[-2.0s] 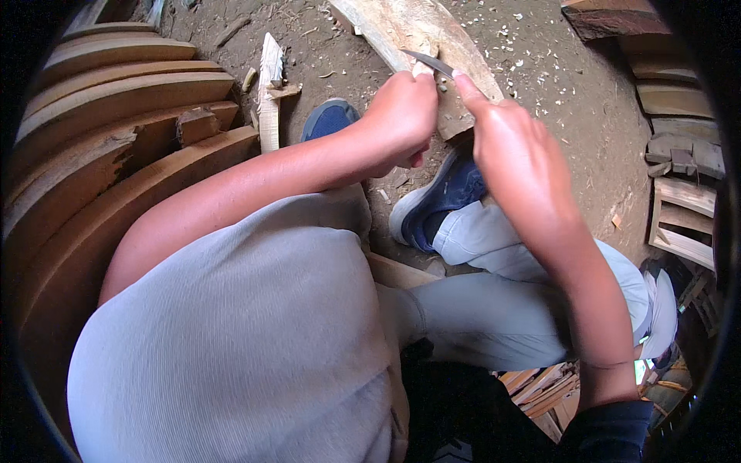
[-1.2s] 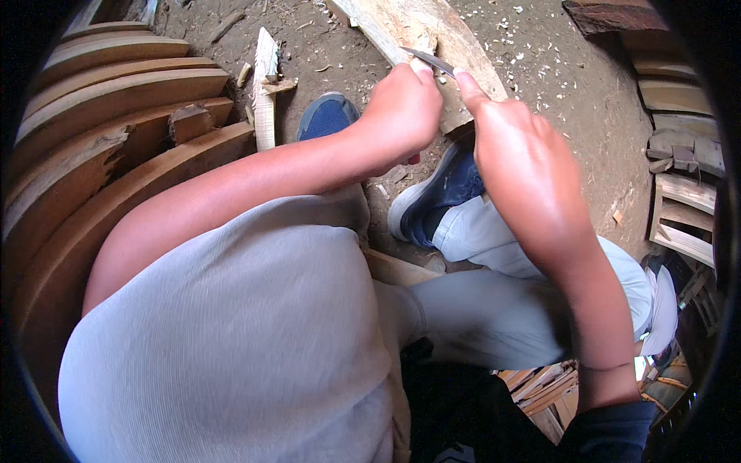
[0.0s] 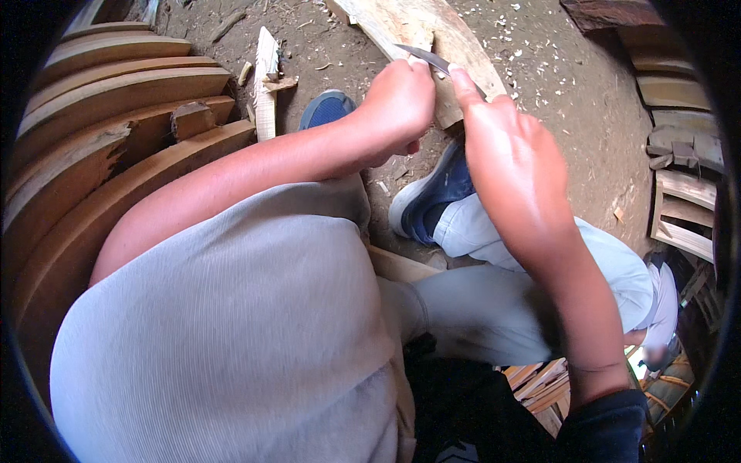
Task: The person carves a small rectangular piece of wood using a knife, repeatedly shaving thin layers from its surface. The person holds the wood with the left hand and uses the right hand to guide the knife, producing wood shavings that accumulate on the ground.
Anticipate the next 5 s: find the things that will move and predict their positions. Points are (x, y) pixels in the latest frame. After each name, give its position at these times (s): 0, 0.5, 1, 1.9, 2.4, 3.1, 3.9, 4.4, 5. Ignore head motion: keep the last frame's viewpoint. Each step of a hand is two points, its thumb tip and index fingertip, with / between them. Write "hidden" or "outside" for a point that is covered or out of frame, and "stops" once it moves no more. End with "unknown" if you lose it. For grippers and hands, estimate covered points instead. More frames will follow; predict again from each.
curved-blade knife with wooden handle: (435, 60) (435, 62) (442, 66) (422, 43) (429, 59) (423, 51) (406, 37) (421, 53) (400, 40)
small pale wooden stick: (417, 59) (415, 61) (419, 63) (410, 51) (403, 58) (399, 52) (388, 50) (394, 54) (393, 54)
left hand: (423, 67)/(429, 88) (413, 67)/(422, 106) (424, 75)/(428, 93) (409, 54)/(419, 74) (405, 64)/(409, 83) (397, 56)/(404, 77) (388, 49)/(395, 69) (396, 56)/(399, 78) (396, 54)/(402, 75)
right hand: (493, 122)/(472, 78) (502, 108)/(478, 84) (499, 118)/(473, 79) (476, 99)/(453, 54) (491, 102)/(456, 74) (473, 96)/(450, 59) (452, 90)/(421, 44) (474, 100)/(446, 65) (452, 91)/(419, 43)

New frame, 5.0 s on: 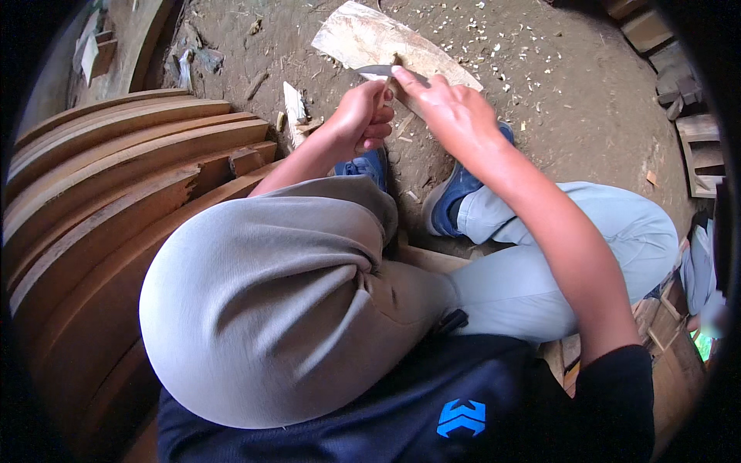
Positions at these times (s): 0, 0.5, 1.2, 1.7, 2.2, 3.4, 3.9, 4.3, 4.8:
curved-blade knife with wooden handle: (386, 71) (403, 76) (394, 66) (437, 41) (432, 64) (418, 75) (439, 63) (428, 75) (429, 74)
small pale wooden stick: (383, 83) (384, 84) (380, 78) (404, 76) (399, 83) stops
left hand: (385, 83)/(395, 97) (385, 84)/(393, 101) (381, 80)/(390, 96) (401, 86)/(405, 105) (396, 91)/(396, 118) (398, 93)/(394, 116) (398, 91)/(395, 118) (396, 90)/(391, 115) (394, 89)/(389, 116)
right hand: (437, 99)/(400, 69) (457, 97)/(427, 76) (446, 102)/(415, 68) (456, 61)/(460, 65) (454, 75)/(456, 74) (453, 82)/(449, 79) (467, 74)/(478, 75) (454, 85)/(468, 83) (455, 81)/(468, 79)

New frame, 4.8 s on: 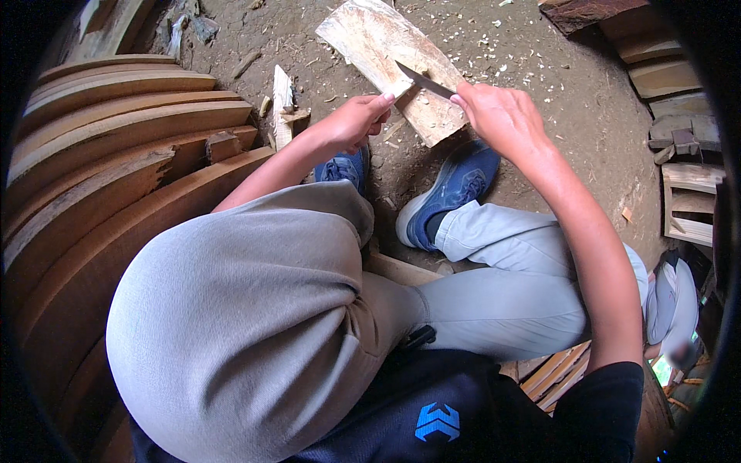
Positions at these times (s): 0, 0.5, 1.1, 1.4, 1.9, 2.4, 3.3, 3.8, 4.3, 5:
curved-blade knife with wooden handle: (433, 86) (432, 89) (426, 83) (420, 79) (425, 58) (431, 85) (408, 70) (427, 80) (428, 89) (446, 63)
left hand: (394, 94)/(383, 121) (396, 93)/(383, 120) (398, 92)/(385, 117) (398, 92)/(386, 117) (400, 94)/(391, 120) (398, 95)/(391, 121) (397, 96)/(390, 118) (400, 102)/(393, 124) stops
right hand: (459, 98)/(471, 97) (459, 105)/(471, 104) (451, 96)/(463, 98) (453, 99)/(456, 100) (438, 76)/(448, 82) (454, 102)/(465, 106) (430, 86)/(441, 93) (450, 96)/(463, 102) (450, 105)/(463, 113) (453, 80)/(463, 89)

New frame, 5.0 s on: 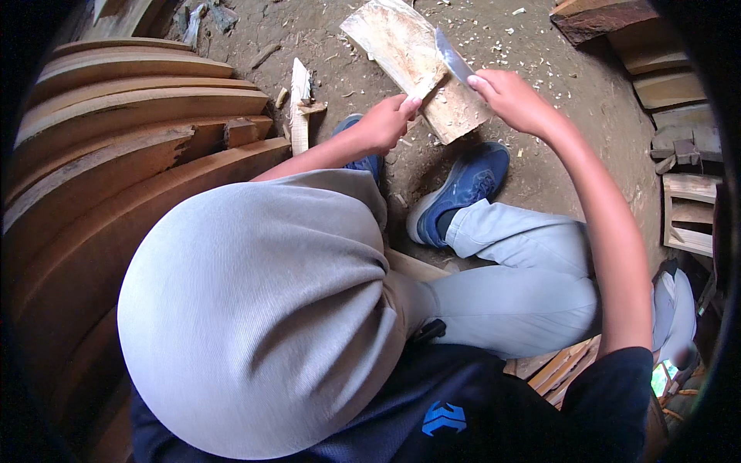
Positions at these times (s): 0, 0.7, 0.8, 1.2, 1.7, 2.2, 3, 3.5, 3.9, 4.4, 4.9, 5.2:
curved-blade knife with wooden handle: (456, 64) (439, 88) (435, 85) (441, 77) (442, 87) (428, 81) (458, 82) (441, 93) (440, 95) (433, 79) (444, 94) (437, 96)
small pale wooden stick: (421, 89) (411, 91) (411, 91) (413, 91) (411, 90) (409, 92) (409, 97) (409, 102) (408, 102) (411, 105) (421, 100) (422, 102)
left hand: (412, 99)/(405, 118) (410, 97)/(404, 121) (411, 97)/(404, 119) (412, 97)/(405, 120) (409, 97)/(402, 121) (411, 95)/(403, 117) (415, 117)/(405, 125) (414, 124)/(406, 128) (417, 125)/(396, 125) (419, 123)/(400, 131) (420, 111)/(421, 129) (421, 108)/(424, 128)
right hand: (463, 80)/(471, 89) (459, 103)/(468, 111) (454, 98)/(464, 107) (454, 89)/(463, 102) (463, 99)/(477, 106) (436, 91)/(451, 102) (477, 98)/(487, 106) (464, 105)/(473, 115) (458, 104)/(468, 115) (448, 91)/(459, 105) (475, 127)/(463, 101) (475, 138)/(457, 108)

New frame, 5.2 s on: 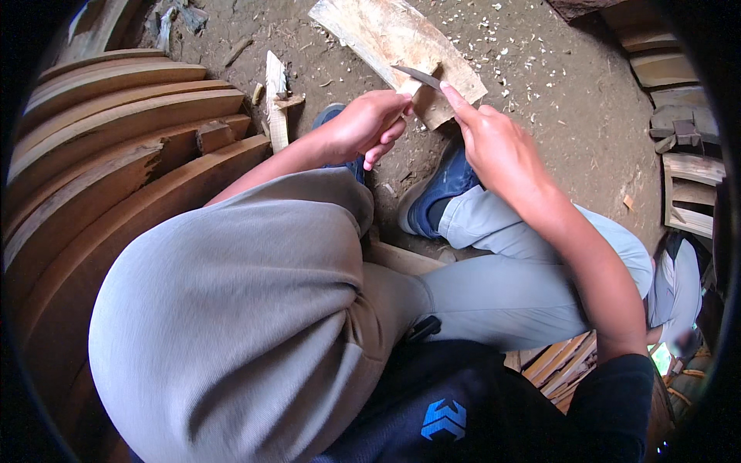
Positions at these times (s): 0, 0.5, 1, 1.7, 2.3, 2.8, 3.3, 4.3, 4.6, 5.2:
curved-blade knife with wooden handle: (426, 79) (423, 75) (431, 81) (438, 76) (429, 75) (482, 69) (443, 81) (437, 65) (446, 79) (443, 64)
left hand: (408, 93)/(413, 114) (407, 90)/(411, 113) (407, 96)/(410, 120) (409, 95)/(408, 118) (415, 91)/(411, 115) (414, 97)/(410, 116) (407, 103)/(395, 112) (407, 97)/(395, 115) (407, 96)/(397, 107) (410, 95)/(400, 108)
right hand: (469, 123)/(448, 91) (474, 124)/(449, 86) (481, 128)/(458, 93) (476, 114)/(462, 88) (464, 129)/(457, 93) (498, 106)/(495, 92) (470, 99)/(471, 104) (463, 83)/(461, 84) (479, 96)/(476, 95) (459, 74)/(462, 80)

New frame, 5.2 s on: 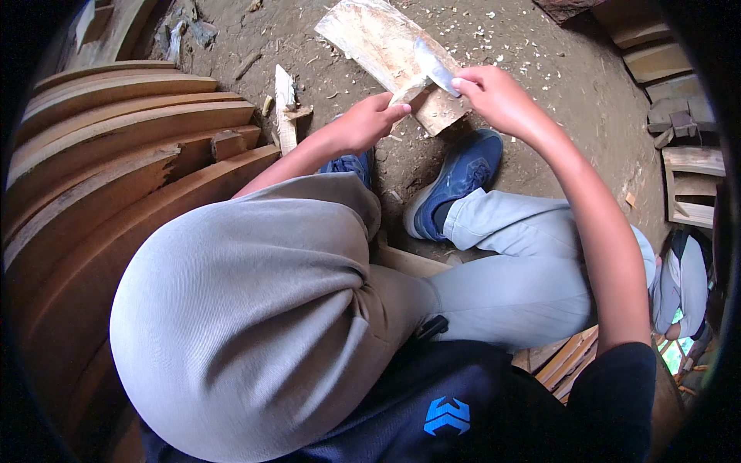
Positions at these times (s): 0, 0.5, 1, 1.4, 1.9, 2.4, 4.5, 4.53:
curved-blade knife with wooden handle: (440, 73) (444, 83) (443, 85) (468, 69) (474, 70) (486, 54) stops
small pale wooden stick: (406, 93) (409, 95) (407, 97) (407, 96) (409, 89) (418, 78) (412, 99) (411, 99)
left hand: (412, 103)/(402, 116) (412, 103)/(400, 122) (410, 108)/(399, 121) (414, 126)/(401, 129) (421, 119)/(404, 124) (418, 109)/(409, 122) (409, 84)/(409, 120) (408, 84)/(410, 119)
right hand: (456, 82)/(459, 87) (469, 110)/(461, 94) (473, 114)/(464, 96) (486, 92)/(475, 75) (492, 88)/(484, 73) (496, 73)/(490, 58) (457, 68)/(479, 47) (459, 68)/(479, 47)

